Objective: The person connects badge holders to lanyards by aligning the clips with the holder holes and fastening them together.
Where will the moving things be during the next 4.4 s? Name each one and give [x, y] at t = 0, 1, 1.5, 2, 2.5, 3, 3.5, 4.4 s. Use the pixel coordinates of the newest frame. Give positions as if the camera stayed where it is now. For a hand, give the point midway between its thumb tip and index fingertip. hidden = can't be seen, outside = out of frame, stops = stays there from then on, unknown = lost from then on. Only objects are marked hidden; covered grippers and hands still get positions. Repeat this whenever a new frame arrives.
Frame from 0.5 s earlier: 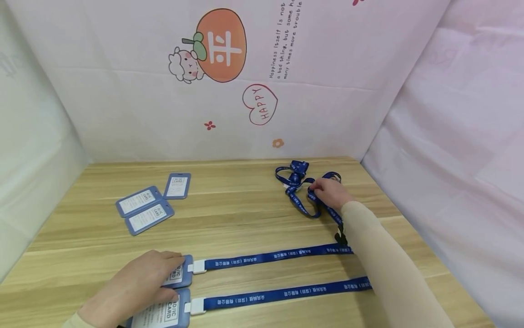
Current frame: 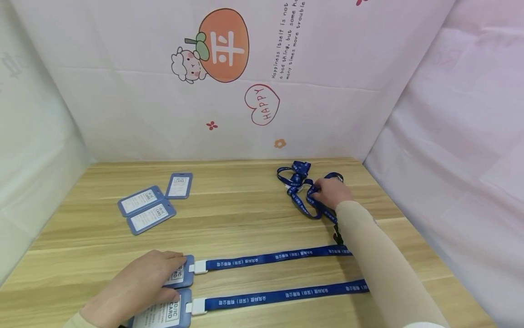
blue lanyard with white clip: [326, 210] [327, 211] [332, 214] [336, 215] [339, 215] [341, 215] [342, 213] [337, 212]
right hand: [319, 190] [327, 195] [330, 195] [333, 196] [333, 189] [339, 179] [340, 170] [328, 167]

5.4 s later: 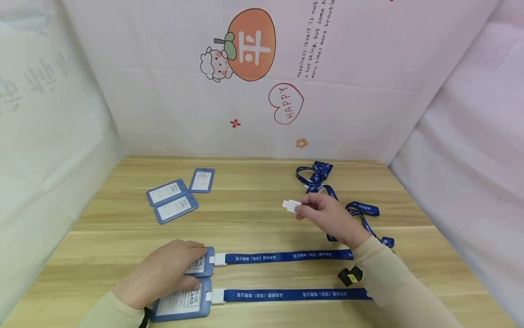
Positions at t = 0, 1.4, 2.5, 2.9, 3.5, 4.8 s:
left hand: [210, 269] [189, 212] [189, 220] [188, 217] [188, 214] [187, 212]
right hand: [301, 210] [298, 215] [296, 219] stops

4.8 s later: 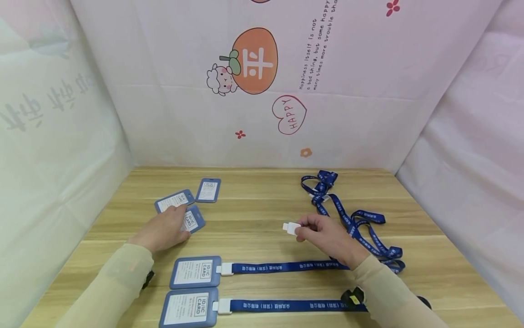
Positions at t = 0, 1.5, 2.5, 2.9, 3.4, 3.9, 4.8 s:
blue lanyard with white clip: [368, 229] [366, 229] [362, 231] [359, 231] stops
blue ID badge holder: [183, 221] [203, 225] [225, 236] [232, 240] [239, 242] stops
left hand: [193, 220] [218, 223] [241, 236] [250, 240] [255, 242] stops
right hand: [301, 229] [298, 228] [291, 231] [287, 234] [283, 238] stops

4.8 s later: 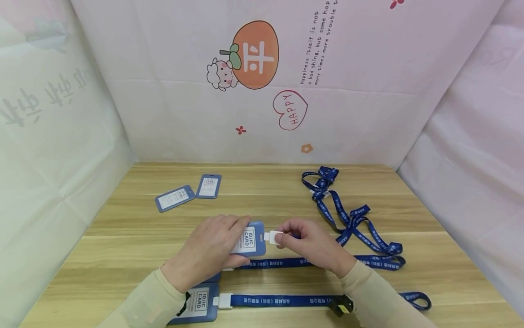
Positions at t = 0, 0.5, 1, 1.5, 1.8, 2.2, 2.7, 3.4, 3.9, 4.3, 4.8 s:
right hand: [281, 237] [279, 239] [278, 242] [277, 243] [278, 244] [278, 245] [277, 245] [278, 247] stops

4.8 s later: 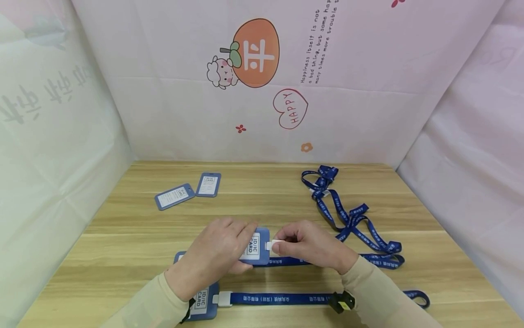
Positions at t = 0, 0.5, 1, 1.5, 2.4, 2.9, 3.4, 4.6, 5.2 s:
blue lanyard with white clip: [355, 228] [355, 227] [355, 228] [356, 229] [347, 226] [323, 223] [309, 224] [312, 227] [308, 229]
blue ID badge holder: [244, 246] [244, 248] [242, 243] [243, 235] [228, 228] [219, 226] [210, 226] [202, 232] [200, 234]
left hand: [261, 246] [262, 248] [259, 245] [259, 237] [244, 228] [235, 226] [227, 226] [218, 232] [216, 234]
right hand: [278, 249] [276, 251] [276, 245] [278, 237] [292, 227] [303, 225] [314, 224] stops

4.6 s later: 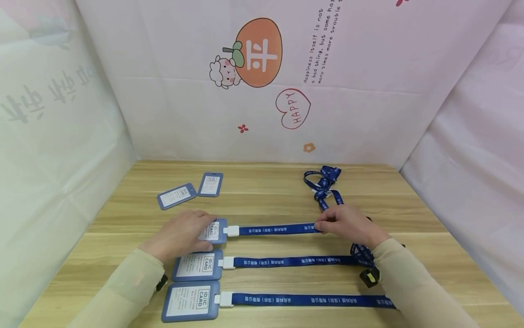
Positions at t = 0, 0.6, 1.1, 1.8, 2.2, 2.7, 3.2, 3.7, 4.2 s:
blue lanyard with white clip: [314, 228] [310, 230] [310, 230] [309, 233] [311, 232] [322, 230] [329, 234] [333, 238] [333, 239]
left hand: [220, 232] [218, 234] [218, 235] [219, 238] [220, 241] stops
right hand: [321, 227] [317, 228] [316, 229] [314, 231] [317, 231] [329, 229] [338, 232] [346, 236] [352, 236]

